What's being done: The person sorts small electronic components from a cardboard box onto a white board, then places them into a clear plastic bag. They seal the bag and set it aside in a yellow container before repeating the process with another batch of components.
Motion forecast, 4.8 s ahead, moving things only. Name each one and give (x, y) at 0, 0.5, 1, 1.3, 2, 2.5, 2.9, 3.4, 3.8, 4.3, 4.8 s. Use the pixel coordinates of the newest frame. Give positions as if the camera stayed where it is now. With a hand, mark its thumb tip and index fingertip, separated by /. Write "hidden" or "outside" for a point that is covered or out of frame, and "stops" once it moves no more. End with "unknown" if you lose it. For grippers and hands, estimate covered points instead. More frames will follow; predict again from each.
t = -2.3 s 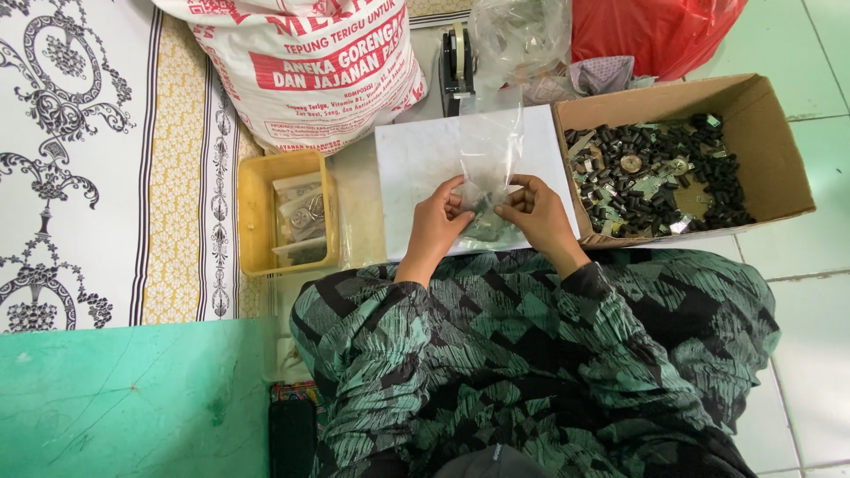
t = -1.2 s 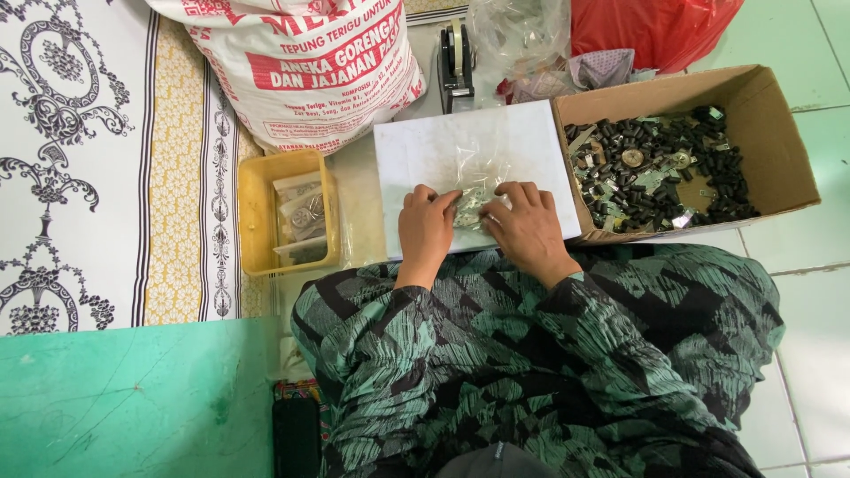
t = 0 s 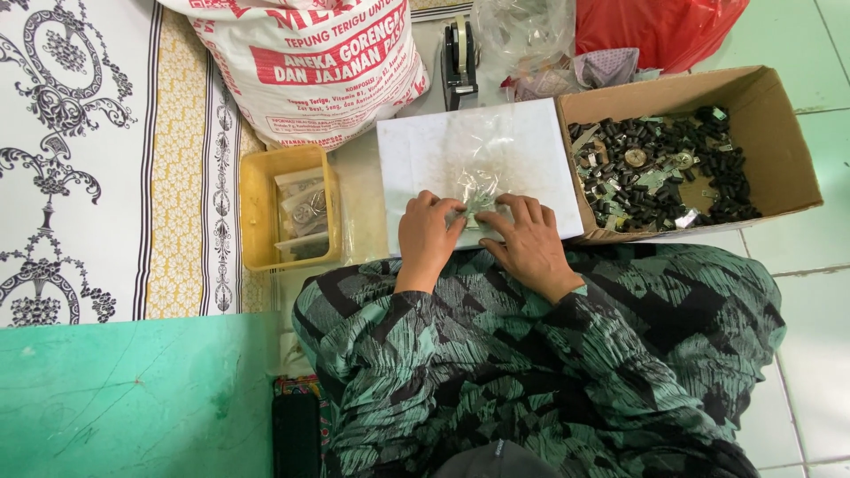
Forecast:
clear plastic bag of flat metal parts: (478, 197) (483, 197) (483, 198) (486, 197) (477, 182) (479, 178) (490, 186) (482, 194) stops
left hand: (461, 219)/(457, 209) (468, 223)/(464, 197) (464, 226)/(462, 205) (479, 236)/(486, 202) (515, 257)/(494, 199) (513, 251)/(494, 190) (489, 199)/(483, 176) (461, 183)/(459, 167) (447, 166)/(444, 147) (459, 182)/(463, 167) (456, 160)/(446, 134)
right hand: (481, 243)/(481, 216) (491, 245)/(490, 223) (492, 244)/(490, 224) (498, 241)/(496, 220) (476, 206)/(457, 168) (454, 130)/(451, 105) (476, 116)/(488, 102) (492, 157)/(491, 150) (485, 180)/(485, 173) (500, 161)/(499, 137) (492, 147)/(496, 141)

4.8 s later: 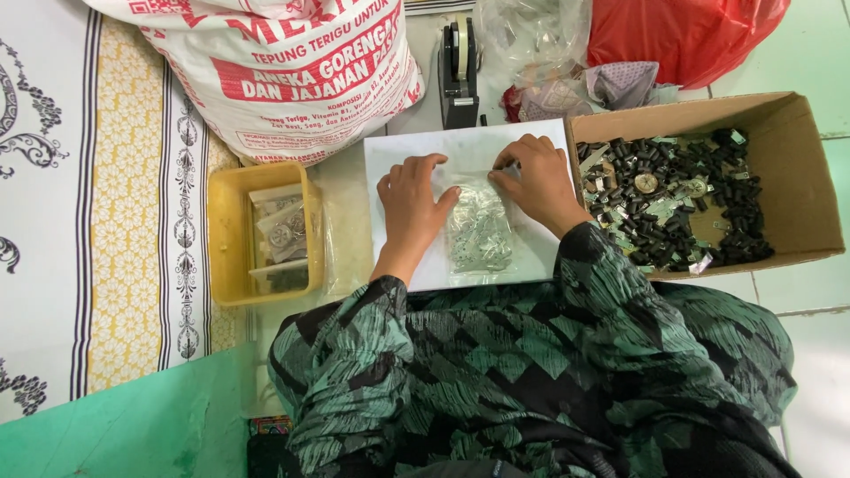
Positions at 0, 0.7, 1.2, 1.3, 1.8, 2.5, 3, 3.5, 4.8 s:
left hand: (453, 190)/(442, 161) (446, 187)/(446, 175) (441, 180)/(450, 175) (454, 193)/(451, 177) (451, 189)/(451, 180) (453, 196)/(451, 177) (452, 198)/(454, 192) (454, 207)/(458, 200) (463, 262)/(467, 232)
right hand: (493, 176)/(498, 170) (496, 178)/(499, 168) (508, 183)/(498, 181) (508, 186)/(498, 181) (498, 186)/(498, 176) (496, 195)/(493, 184) (493, 192)/(494, 183) (496, 206)/(493, 199) (466, 93)/(471, 95)

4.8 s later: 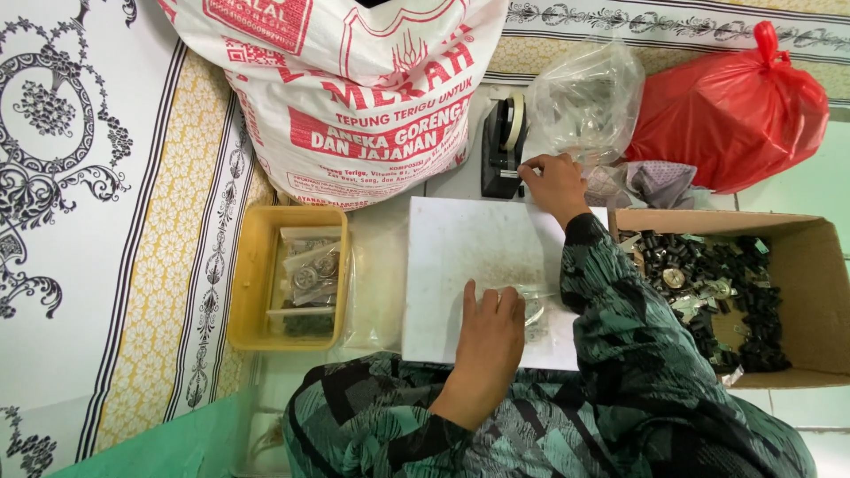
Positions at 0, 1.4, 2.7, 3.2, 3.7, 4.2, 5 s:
left hand: (503, 339)/(513, 310) (505, 329)/(514, 307) (504, 342)/(519, 299) (505, 343)/(519, 301) (501, 334)/(518, 299) (504, 340)/(519, 300) (520, 342)/(524, 305)
right hand: (522, 168)/(524, 169) (510, 184)/(543, 182) (549, 298)/(546, 295) (534, 303)/(541, 302) (534, 303)/(543, 300) (533, 300)/(538, 298) (542, 297)/(550, 282)

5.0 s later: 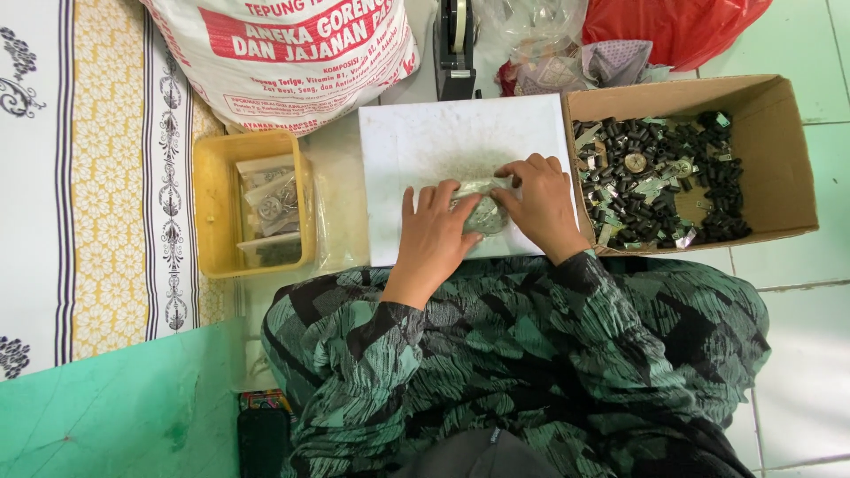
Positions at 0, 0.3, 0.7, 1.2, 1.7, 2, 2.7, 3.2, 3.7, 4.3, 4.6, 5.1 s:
clear plastic bag of flat metal parts: (483, 208) (477, 215) (470, 215) (495, 224) (495, 222) (497, 218) (259, 233) (268, 205) (263, 199) stops
left hand: (475, 235)/(474, 199) (467, 226)/(458, 203) (462, 222)/(462, 212) (462, 230)/(481, 210) (490, 249)/(482, 217) (481, 250)/(466, 219) (217, 237)/(195, 225) (230, 212)/(214, 186) (298, 183)/(315, 184) (562, 226)/(544, 170) (625, 204)/(627, 161) (627, 239)/(654, 217)
right hand: (495, 193)/(502, 177) (501, 199)/(511, 189) (465, 260)/(464, 255) (531, 227)/(513, 221) (518, 222)/(516, 216) (516, 221)/(516, 213) (267, 248)/(266, 210) (314, 222)/(301, 196) (403, 234)/(402, 239) (666, 215)/(586, 198) (788, 181)/(780, 163) (676, 190)/(663, 171)

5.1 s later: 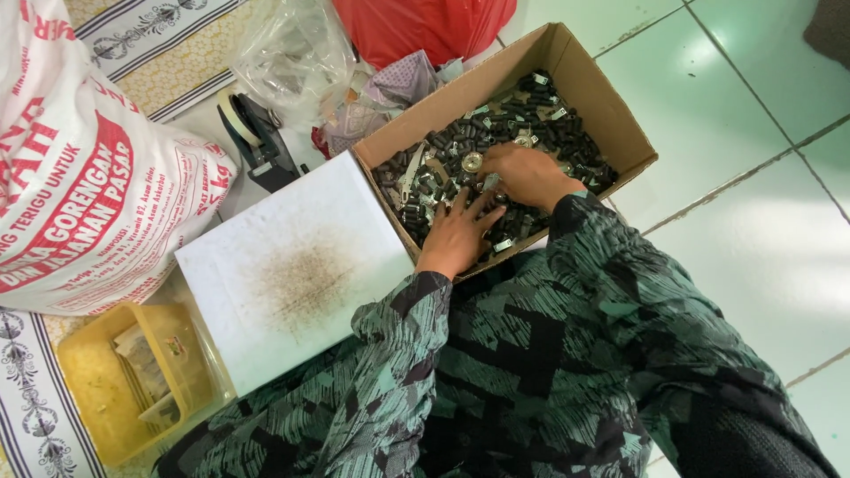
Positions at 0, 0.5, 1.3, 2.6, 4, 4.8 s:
handful of small flat metal pieces: hidden hidden hidden hidden (506, 158) (449, 191)
left hand: (486, 246)/(503, 212) (469, 195)/(476, 181) (450, 186)/(444, 160) (440, 179)/(442, 159) (439, 177)/(444, 161) (438, 175)/(449, 167)
right hand: (499, 185)/(480, 170) (519, 173)/(515, 165) (515, 177)/(504, 166) (501, 188)/(501, 174) (503, 165)/(509, 149) (480, 163)/(473, 147)

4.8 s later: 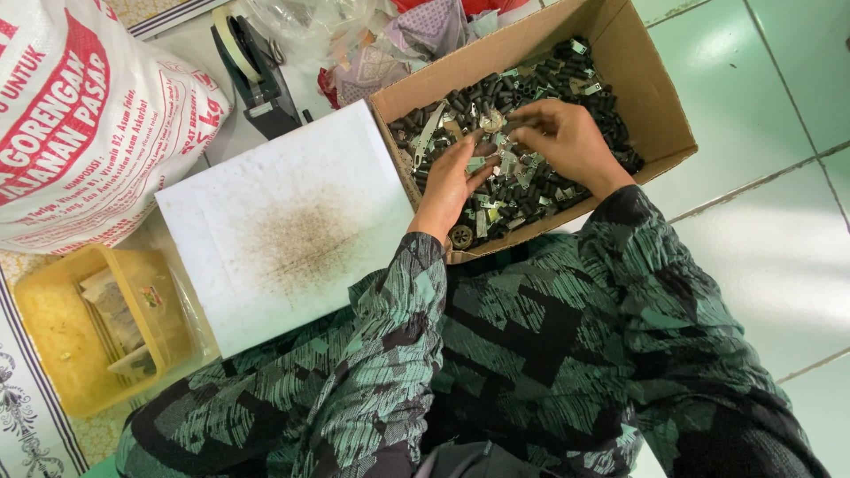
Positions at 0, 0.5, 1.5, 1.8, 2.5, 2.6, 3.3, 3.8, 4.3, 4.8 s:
left hand: (470, 140)/(480, 132) (475, 148)/(475, 131) (478, 147)/(483, 129) (475, 150)/(479, 126) (475, 147)/(474, 128) (475, 147)/(476, 130) (473, 146)/(486, 137) (485, 157)/(483, 134) (480, 150)/(481, 133) (481, 149)/(483, 132)
right hand: (520, 132)/(513, 113) (500, 184)/(498, 158) (506, 166)/(499, 141) (513, 164)/(509, 152) (517, 146)/(519, 142) (514, 146)/(517, 141) (523, 164)/(515, 155) (542, 179)/(553, 167) (543, 151)/(542, 144) (529, 167)/(521, 152)

